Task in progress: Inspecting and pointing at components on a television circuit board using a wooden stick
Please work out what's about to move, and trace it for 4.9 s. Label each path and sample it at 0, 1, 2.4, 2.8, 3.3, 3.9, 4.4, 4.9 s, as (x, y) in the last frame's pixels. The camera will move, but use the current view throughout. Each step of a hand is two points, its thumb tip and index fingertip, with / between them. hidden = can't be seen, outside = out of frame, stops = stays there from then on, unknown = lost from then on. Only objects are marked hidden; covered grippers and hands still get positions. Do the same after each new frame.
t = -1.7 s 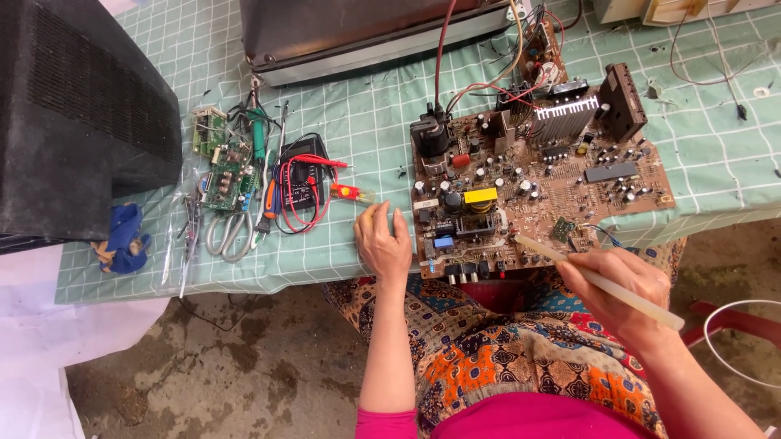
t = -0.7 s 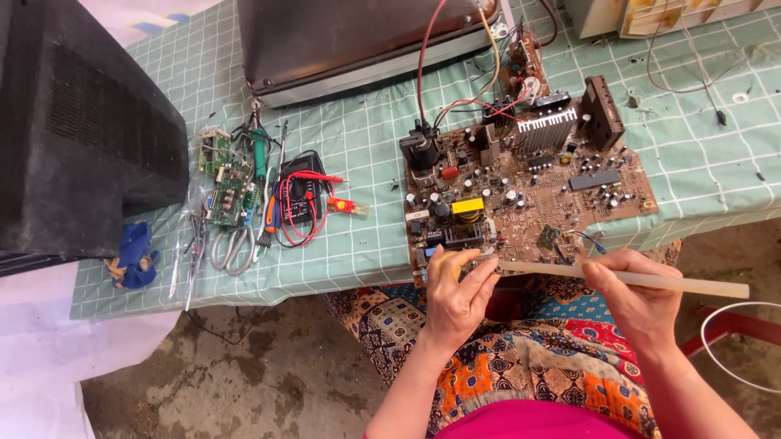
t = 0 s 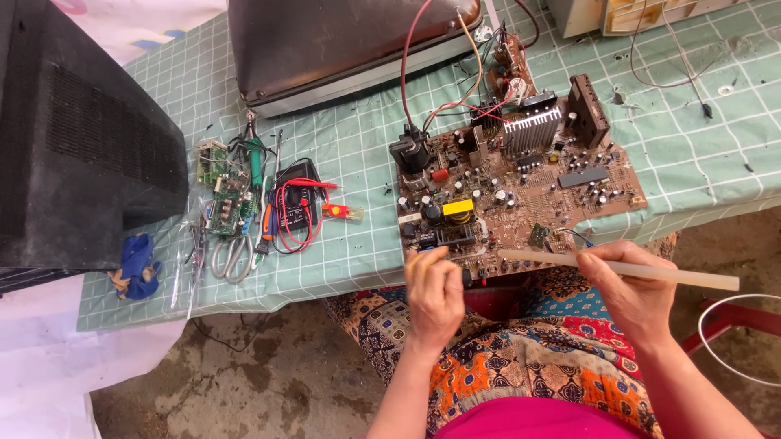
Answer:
long translucent glue stick: (617, 267) (576, 276) (572, 293) (573, 284) (570, 274) (570, 267) (609, 280) (446, 341)
left hand: (454, 267)/(456, 268) (348, 380)/(355, 368) (353, 300)/(354, 300) (414, 278)/(409, 261) (412, 287)/(410, 259) (413, 285)/(409, 258) (411, 283)/(406, 260) (425, 316)/(445, 312)
right hand: (581, 258)/(581, 256) (544, 273)/(543, 262) (542, 293)/(531, 281) (542, 280)/(539, 266) (542, 266)/(547, 256) (541, 258)/(550, 256) (569, 265)/(570, 259) (426, 342)/(419, 334)

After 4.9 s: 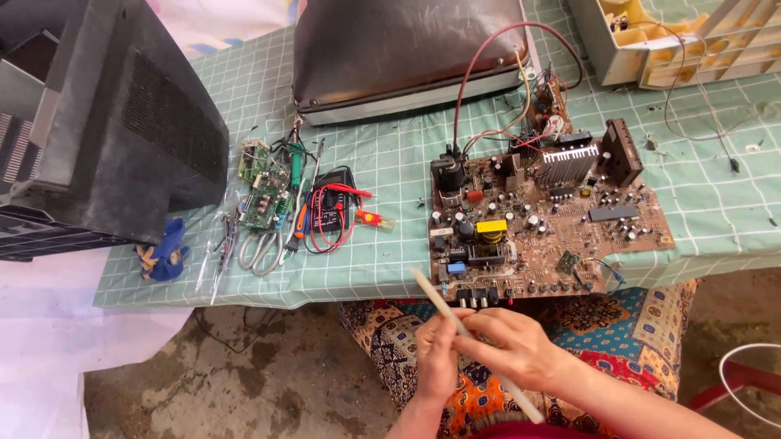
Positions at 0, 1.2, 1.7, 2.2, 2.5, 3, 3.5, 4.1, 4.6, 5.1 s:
long translucent glue stick: (477, 346) (330, 318) (264, 386) (240, 424) (242, 423) (242, 423) (238, 426) (232, 433) stops
red and yellow lighter: (373, 219) (370, 213) (311, 329) (278, 363) (277, 364) (277, 363) (272, 367) stops
left hand: (455, 322)/(474, 321) (337, 319)/(338, 307) (267, 389)/(265, 371) (243, 430)/(238, 414) (244, 429)/(239, 413) (244, 427)/(239, 414) (242, 430)/(234, 419) (238, 436)/(229, 427) stops
right hand: (460, 343)/(453, 335) (378, 218)/(380, 214) (289, 316)/(314, 347) (250, 354)/(287, 372) (257, 356)/(282, 366) (258, 352)/(284, 369) (254, 357)/(280, 372) (249, 361)/(276, 378) stops

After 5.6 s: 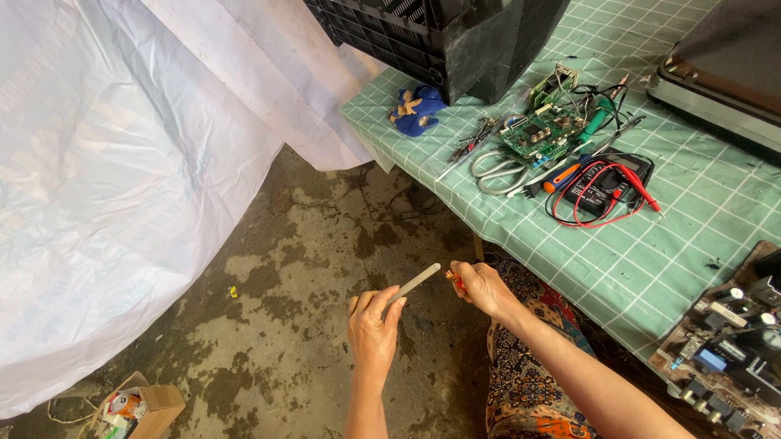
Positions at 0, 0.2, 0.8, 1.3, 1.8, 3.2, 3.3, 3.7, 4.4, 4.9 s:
long translucent glue stick: (398, 294) (397, 294) (397, 293) (429, 281) (494, 271) outside outside outside outside outside
red and yellow lighter: (458, 283) (455, 281) (627, 186) (669, 204) (649, 204) (654, 208) stops
left hand: (402, 301)/(397, 288) (402, 301)/(397, 288) (401, 297)/(398, 285) (434, 286)/(431, 275) (497, 275)/(499, 272) (680, 300)/(677, 292) (681, 297)/(676, 288) (680, 280)/(674, 271) stops
right hand: (454, 261)/(464, 298) (452, 259)/(462, 297) (612, 187)/(611, 185) (670, 207)/(688, 200) (647, 234)/(657, 209) outside outside outside outside outside

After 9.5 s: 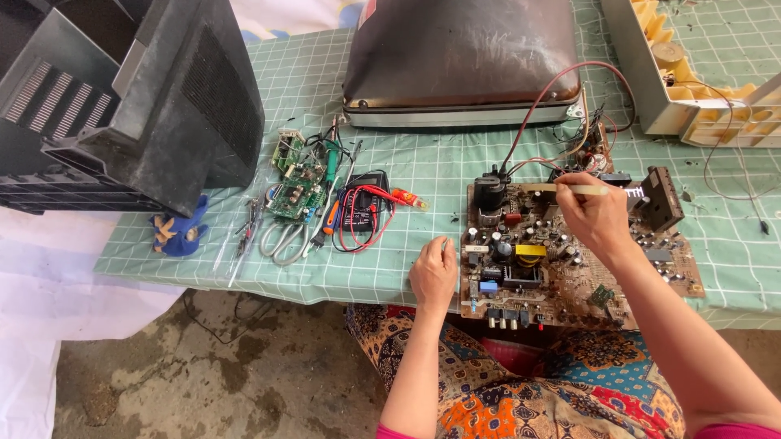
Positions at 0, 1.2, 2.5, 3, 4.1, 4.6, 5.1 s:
long translucent glue stick: (561, 188) (562, 192) (563, 201) (579, 211) (564, 230) (562, 222) (562, 213)
right hand: (561, 188)/(555, 184) (562, 199)/(558, 194) (564, 212)/(566, 197) (575, 222)/(581, 210) (561, 247)/(564, 230) (556, 238)/(561, 218) (546, 221)/(569, 221)

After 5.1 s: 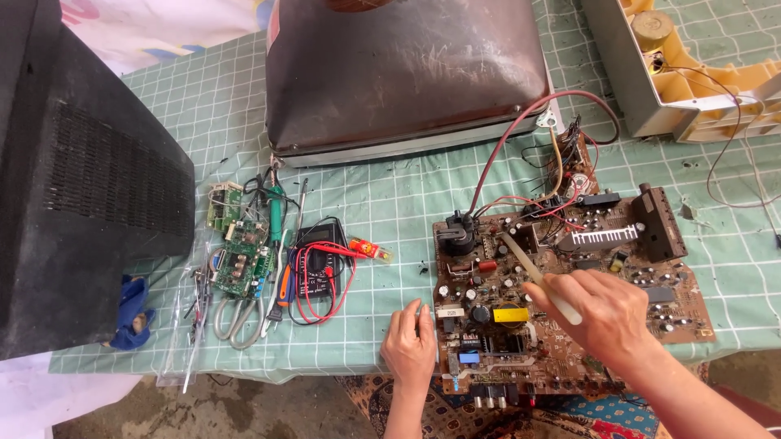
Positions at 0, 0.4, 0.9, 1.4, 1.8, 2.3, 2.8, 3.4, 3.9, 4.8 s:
long translucent glue stick: (541, 279) (548, 288) (552, 309) (536, 300) (533, 296) (541, 302) (558, 320) (551, 294) (547, 264) (536, 251)
right hand: (523, 290)/(550, 289) (539, 302)/(544, 289) (544, 322)/(547, 312) (535, 319)/(533, 302) (510, 308)/(525, 299) (534, 317)/(529, 298) (546, 328)/(547, 313) (537, 296)/(540, 290) (539, 263)/(539, 262) (524, 252)/(542, 255)

